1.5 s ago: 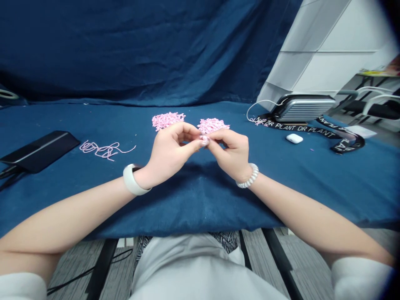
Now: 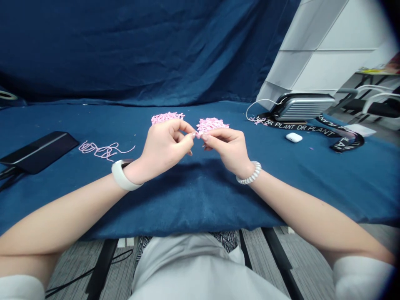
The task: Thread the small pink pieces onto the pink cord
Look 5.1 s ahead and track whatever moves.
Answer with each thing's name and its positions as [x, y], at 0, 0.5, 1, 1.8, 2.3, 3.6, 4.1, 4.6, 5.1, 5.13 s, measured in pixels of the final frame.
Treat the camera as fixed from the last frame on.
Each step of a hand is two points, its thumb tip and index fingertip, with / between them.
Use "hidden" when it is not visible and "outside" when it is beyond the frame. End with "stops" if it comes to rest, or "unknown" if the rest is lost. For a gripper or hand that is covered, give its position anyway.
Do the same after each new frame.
small knotted pink cord bundle: [198, 136] [197, 139] [198, 138] [201, 139] [197, 137] [167, 114] hidden hidden hidden hidden
thin pink cord: [112, 151] [112, 151] [112, 151] [112, 151] [112, 151] [112, 151] [112, 151] [108, 154] [98, 140] [96, 138]
left hand: [195, 137]/[196, 139] [200, 140]/[198, 144] [197, 139]/[198, 136] [203, 139]/[201, 142] [196, 134]/[193, 142] [169, 115]/[167, 121] [134, 121]/[138, 119] [127, 156]/[127, 151] [148, 116]/[143, 118] [151, 114]/[147, 114]
right hand: [202, 138]/[200, 138] [197, 143]/[198, 144] [197, 142]/[200, 147] [200, 139]/[200, 146] [204, 135]/[203, 146] [199, 137]/[196, 145] [193, 152]/[192, 153] [192, 156]/[190, 157] [185, 151]/[184, 147] [181, 149]/[181, 143]

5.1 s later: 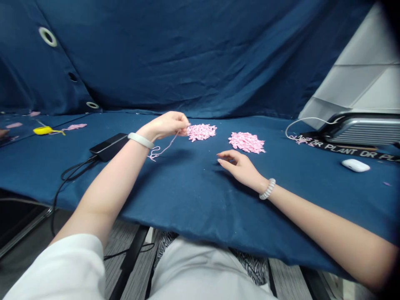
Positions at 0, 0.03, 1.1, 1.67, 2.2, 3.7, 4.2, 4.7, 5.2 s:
thin pink cord: [170, 145] [170, 144] [240, 154] [246, 170] [247, 170] [236, 178] stops
left hand: [191, 127]/[187, 128] [194, 126]/[191, 126] [211, 137]/[215, 141] [224, 158]/[226, 161] [228, 158]/[226, 162] [236, 166]/[236, 165] [238, 168]/[241, 165] [238, 168]/[242, 170] [238, 169]/[235, 172]
right hand: [218, 161]/[217, 157] [215, 158]/[214, 153] [285, 135]/[283, 159] [259, 147]/[255, 145] [263, 146]/[261, 139] [237, 166]/[235, 152] [236, 168]/[230, 155] [232, 170]/[228, 161] [227, 169]/[226, 161]

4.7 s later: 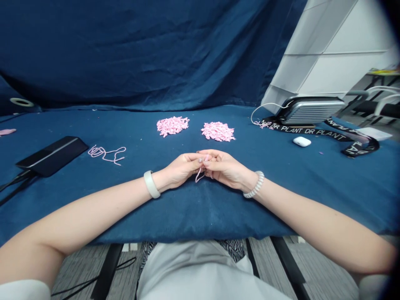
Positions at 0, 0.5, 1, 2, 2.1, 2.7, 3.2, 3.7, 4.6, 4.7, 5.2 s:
left hand: [208, 160]/[213, 162] [209, 161]/[206, 165] [205, 156]/[204, 160] [208, 156]/[208, 164] [208, 155]/[207, 163] [207, 156]/[204, 152] [207, 157]/[202, 150] [209, 157]/[206, 156] [210, 160]/[208, 165] stops
right hand: [202, 164]/[199, 154] [198, 163]/[199, 154] [207, 153]/[204, 150] [207, 149]/[206, 158] [207, 149]/[204, 156] [203, 154]/[203, 163] [202, 152]/[204, 166] [206, 151]/[204, 158] [208, 148]/[205, 156] [208, 147]/[205, 155] [207, 150]/[200, 154]

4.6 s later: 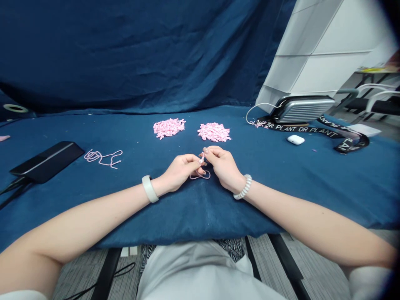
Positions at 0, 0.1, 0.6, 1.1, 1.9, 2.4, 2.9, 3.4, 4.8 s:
thin pink cord: [201, 173] [201, 173] [201, 173] [201, 174] [211, 150] [213, 150] [217, 148] [215, 153] [205, 166]
right hand: [203, 149]/[201, 157] [204, 149]/[201, 156] [202, 152]/[196, 156] [200, 160]/[195, 158] [220, 136]/[221, 142] [229, 130]/[229, 135] [234, 124]/[234, 130] [228, 131]/[227, 137] [205, 152]/[205, 156]

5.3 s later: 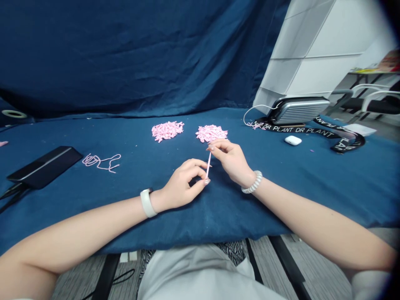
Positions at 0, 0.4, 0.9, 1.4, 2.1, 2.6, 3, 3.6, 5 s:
thin pink cord: [209, 164] [213, 174] [203, 171] [199, 164] [200, 162] [201, 162] [201, 164] [202, 169] [198, 166]
left hand: [206, 181]/[206, 183] [212, 203]/[212, 203] [211, 200]/[215, 204] [198, 161]/[199, 158] [203, 166]/[202, 171] [203, 165]/[202, 172] [205, 167]/[203, 174] [204, 168]/[202, 175] [198, 156]/[196, 162]
right hand: [209, 147]/[208, 151] [209, 147]/[208, 151] [202, 158]/[201, 162] [202, 155]/[203, 159] [204, 151]/[202, 156] [201, 156]/[204, 164] [201, 156]/[204, 164] [199, 166]/[196, 165] [204, 153]/[209, 159]

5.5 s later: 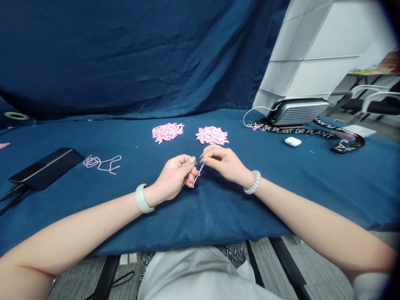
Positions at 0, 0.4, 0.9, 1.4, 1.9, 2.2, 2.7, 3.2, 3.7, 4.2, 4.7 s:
thin pink cord: [198, 173] [197, 176] [196, 176] [195, 181] [195, 180] [195, 177] [194, 177] [196, 176] [197, 178] [193, 182] [198, 176]
left hand: [198, 158]/[195, 167] [197, 158]/[195, 165] [201, 163]/[200, 173] [203, 170]/[197, 177] [204, 169]/[196, 176] [202, 166]/[196, 177] [200, 164]/[196, 176] [201, 164]/[200, 171] [205, 168]/[200, 178] stops
right hand: [202, 160]/[202, 164] [200, 164]/[203, 167] [200, 165]/[202, 167] [199, 169]/[201, 171] [202, 164]/[205, 168] [209, 154]/[202, 160] [199, 164]/[199, 168] [201, 158]/[203, 165] [204, 156]/[199, 162] [197, 169]/[193, 169] [198, 162]/[204, 169]

